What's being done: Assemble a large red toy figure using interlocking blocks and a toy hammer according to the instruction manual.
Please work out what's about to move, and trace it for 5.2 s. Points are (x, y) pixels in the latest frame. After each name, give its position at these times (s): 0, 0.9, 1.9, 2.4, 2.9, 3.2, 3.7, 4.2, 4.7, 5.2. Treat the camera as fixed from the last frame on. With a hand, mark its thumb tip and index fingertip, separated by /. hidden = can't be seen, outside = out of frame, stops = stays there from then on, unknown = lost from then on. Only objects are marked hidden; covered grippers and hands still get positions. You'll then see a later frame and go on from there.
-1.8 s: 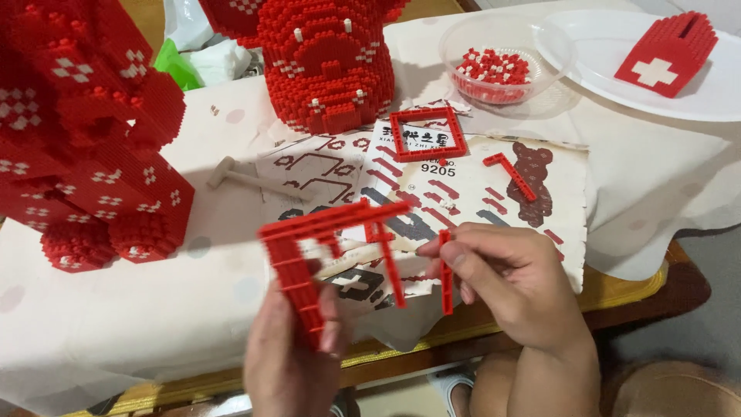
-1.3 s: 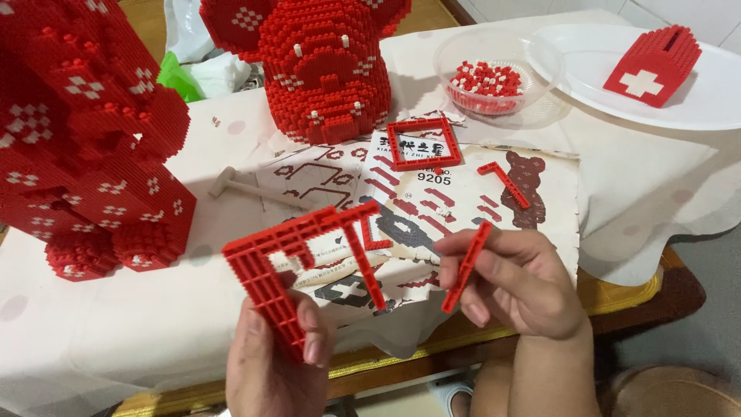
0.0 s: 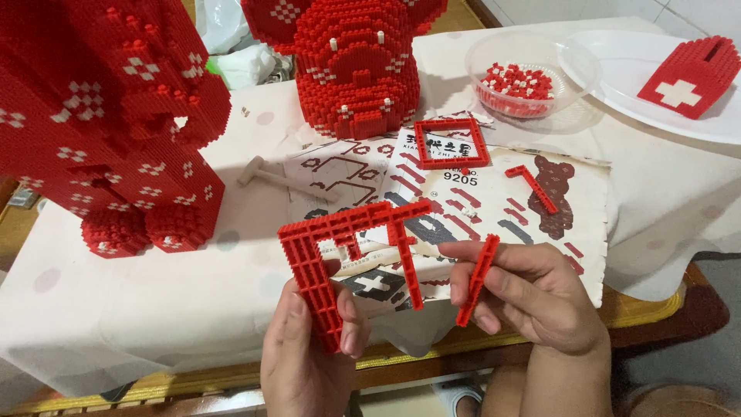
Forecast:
large red block frame section: (330, 232) (333, 229) (354, 214) (369, 194) stops
straight red block strip: (477, 280) (471, 278) (478, 278) (479, 259) (466, 272) (455, 269) (464, 278) (461, 264) (447, 295) (463, 299)
left hand: (299, 295)/(338, 262) (304, 292)/(340, 261) (328, 275)/(321, 238) (362, 279)/(362, 269) (446, 302)/(446, 300) (433, 298)/(437, 294) (438, 315)/(450, 311) (420, 300)/(425, 277) (404, 292)/(424, 278) (430, 311)/(435, 299)
right hand: (491, 278)/(449, 247) (482, 273)/(441, 248) (489, 272)/(449, 260) (493, 252)/(474, 257) (468, 269)/(430, 276) (450, 272)/(428, 279) (455, 285)/(443, 295) (456, 287)/(440, 289) (450, 306)/(426, 295) (447, 314)/(439, 292)

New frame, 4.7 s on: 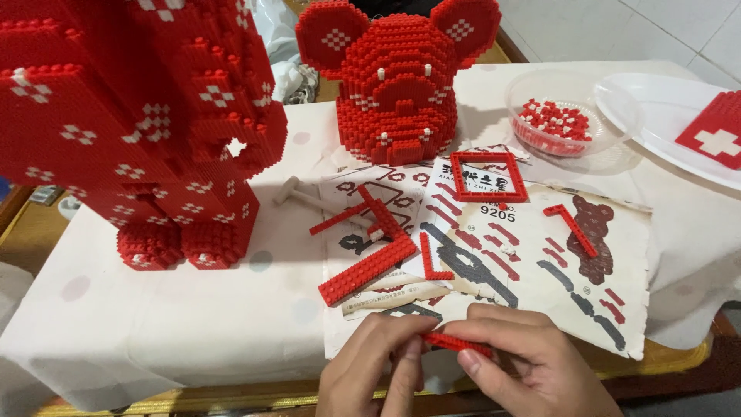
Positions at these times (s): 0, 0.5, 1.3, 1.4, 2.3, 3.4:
straight red block strip: (459, 344) (473, 351) (483, 338) (485, 338) (486, 337) (478, 347)
left hand: (415, 339)/(437, 326) (440, 359)/(446, 346) (450, 366)/(458, 335) (451, 366)/(459, 334) (450, 364)/(459, 340) (443, 375)/(454, 333)
right hand: (461, 354)/(435, 338) (458, 365)/(450, 339) (474, 342)/(465, 341) (472, 341)/(464, 341) (474, 341)/(466, 341) (465, 356)/(462, 344)

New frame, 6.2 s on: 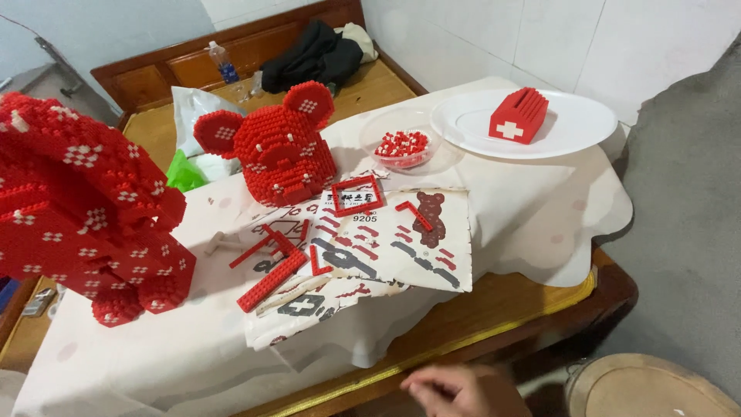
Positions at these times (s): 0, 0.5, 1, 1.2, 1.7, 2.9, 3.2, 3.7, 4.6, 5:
red block strip with detachable corner: (417, 214) (417, 214) (417, 214) (417, 214) (417, 214) (425, 204) (434, 205) (407, 221) (367, 350) (370, 359)
short red block piece: hidden hidden (198, 408) hidden hidden (345, 235) stops
right hand: (414, 384)/(406, 385) (541, 95)/(548, 77) (512, 107)/(509, 94) (445, 196)/(444, 196) (469, 211)/(466, 205) (427, 213)/(434, 200) (429, 208)/(438, 201) (401, 228)/(401, 218) (362, 356)/(358, 341) (377, 367)/(370, 348)

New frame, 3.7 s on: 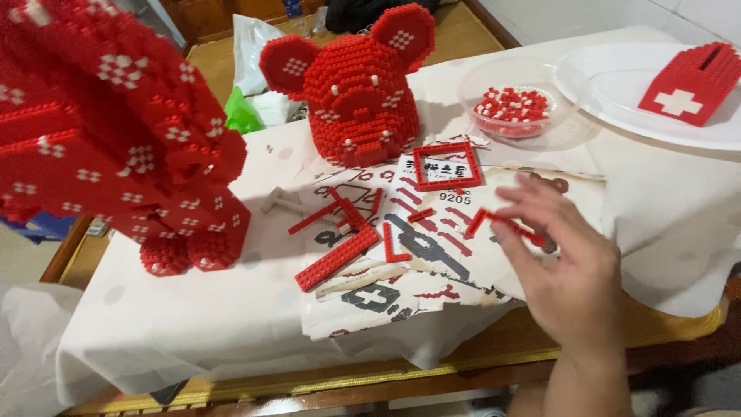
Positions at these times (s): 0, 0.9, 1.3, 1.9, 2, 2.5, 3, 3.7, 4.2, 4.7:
red block strip with detachable corner: (507, 225) (436, 377) (443, 397) (444, 403) (440, 394) (492, 322) (494, 254) (496, 181) stops
small red block strip: hidden hidden hidden hidden hidden hidden hidden (413, 325) (406, 321) (395, 326)
left hand: (339, 373)/(357, 350) (435, 385)/(442, 372) (451, 387)/(430, 402) outside/(445, 401) (443, 413)/(448, 395) (449, 416)/(459, 408) (279, 324)/(288, 301) (328, 319)/(353, 297) (364, 328)/(386, 316) (368, 327)/(387, 318)
right hand: (493, 230)/(496, 217) (428, 389)/(424, 367) (446, 406)/(438, 380) (432, 404)/(428, 388) (427, 396)/(430, 375) (469, 317)/(470, 310) (462, 192)/(448, 175) (417, 322)/(410, 304) (415, 322)/(416, 308) (405, 326)/(402, 317)

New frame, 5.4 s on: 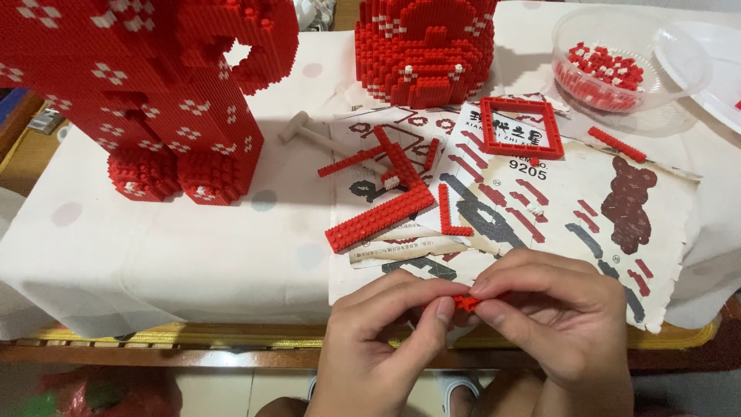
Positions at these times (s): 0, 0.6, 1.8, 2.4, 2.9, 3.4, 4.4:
small red block strip: (468, 303) (480, 301) (511, 308) (492, 315) (489, 317) (490, 317) (491, 339)
left hand: (450, 304)/(466, 293) (452, 307)/(468, 295) (468, 312)/(475, 295) (474, 319)/(481, 300) (475, 323)/(481, 310) (477, 322)/(480, 307) (495, 345)/(501, 319)
right hand: (479, 303)/(478, 295) (478, 306)/(477, 298) (505, 314)/(503, 304) (495, 321)/(497, 311) (496, 323)/(500, 312) (496, 322)/(498, 314) (494, 343)/(506, 332)

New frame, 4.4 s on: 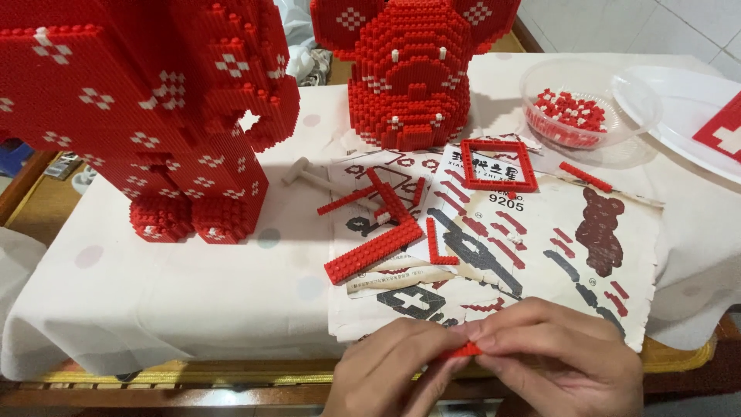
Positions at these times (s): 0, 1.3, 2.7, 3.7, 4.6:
large red block frame section: (396, 224) (410, 196) (432, 261) (416, 267) (417, 266)
small red block strip: (467, 350) (582, 261) (527, 277) (497, 279) (488, 294)
left hand: (469, 354)/(471, 329) (377, 233)/(386, 194) (431, 268)/(444, 256) (420, 273)/(424, 265) (421, 270)/(425, 267)
right hand: (471, 355)/(481, 344) (602, 285)/(615, 278) (535, 297)/(548, 292) (508, 299)/(511, 290) (487, 291)/(489, 278)

